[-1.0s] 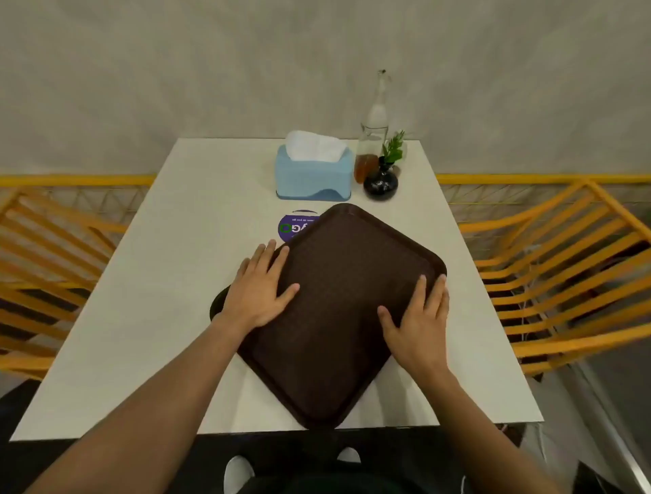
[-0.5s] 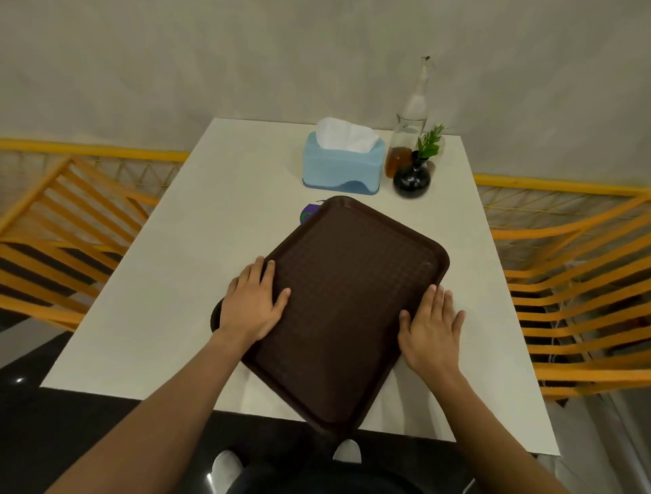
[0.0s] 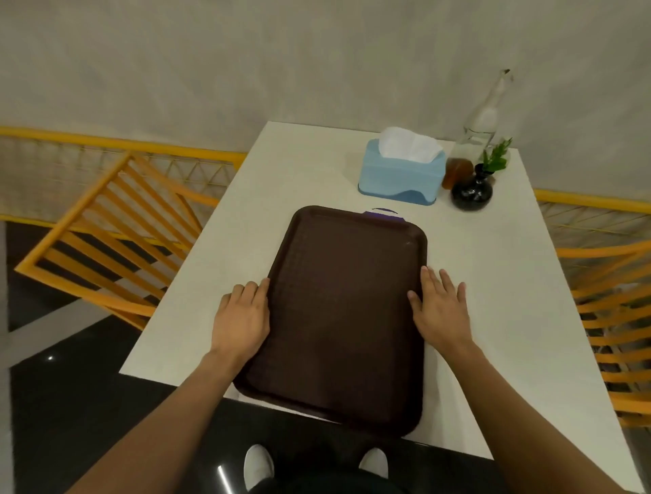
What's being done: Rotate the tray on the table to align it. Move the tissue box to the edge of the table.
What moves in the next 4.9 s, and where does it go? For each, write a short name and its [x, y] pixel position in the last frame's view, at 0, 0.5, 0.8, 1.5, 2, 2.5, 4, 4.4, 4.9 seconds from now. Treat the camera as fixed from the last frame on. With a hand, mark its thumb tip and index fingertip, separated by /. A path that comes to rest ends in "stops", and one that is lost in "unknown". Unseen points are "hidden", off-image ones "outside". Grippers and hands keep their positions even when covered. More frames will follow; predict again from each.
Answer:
dark brown plastic tray: [344, 308] [302, 301] [284, 295] [278, 255] [272, 276] [275, 268] [271, 245] stops
left hand: [262, 303]/[261, 284] [220, 300]/[222, 277] [203, 296]/[205, 275] [205, 253]/[206, 236] [196, 276]/[197, 256] [199, 269]/[200, 247] [273, 228]/[276, 206] [372, 183]/[356, 154] [385, 183]/[356, 150]
right hand: [414, 289]/[427, 267] [367, 316]/[379, 297] [345, 311]/[360, 286] [334, 267]/[348, 247] [329, 292]/[346, 270] [331, 285]/[347, 265] [403, 278]/[404, 267] [432, 197]/[447, 178] [418, 184]/[442, 162]

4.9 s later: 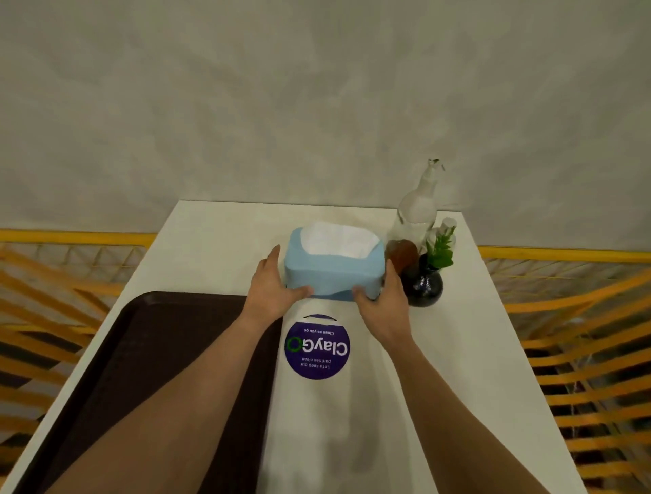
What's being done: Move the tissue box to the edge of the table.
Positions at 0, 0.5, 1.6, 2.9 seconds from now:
light blue tissue box: [335, 263] [335, 262] [175, 231] [207, 203]
left hand: [314, 288]/[275, 246] [313, 288]/[295, 263] [130, 254]/[126, 228] [173, 229]/[156, 202]
right hand: [354, 287]/[379, 255] [354, 293]/[375, 266] [183, 255]/[217, 230] [219, 224]/[239, 211]

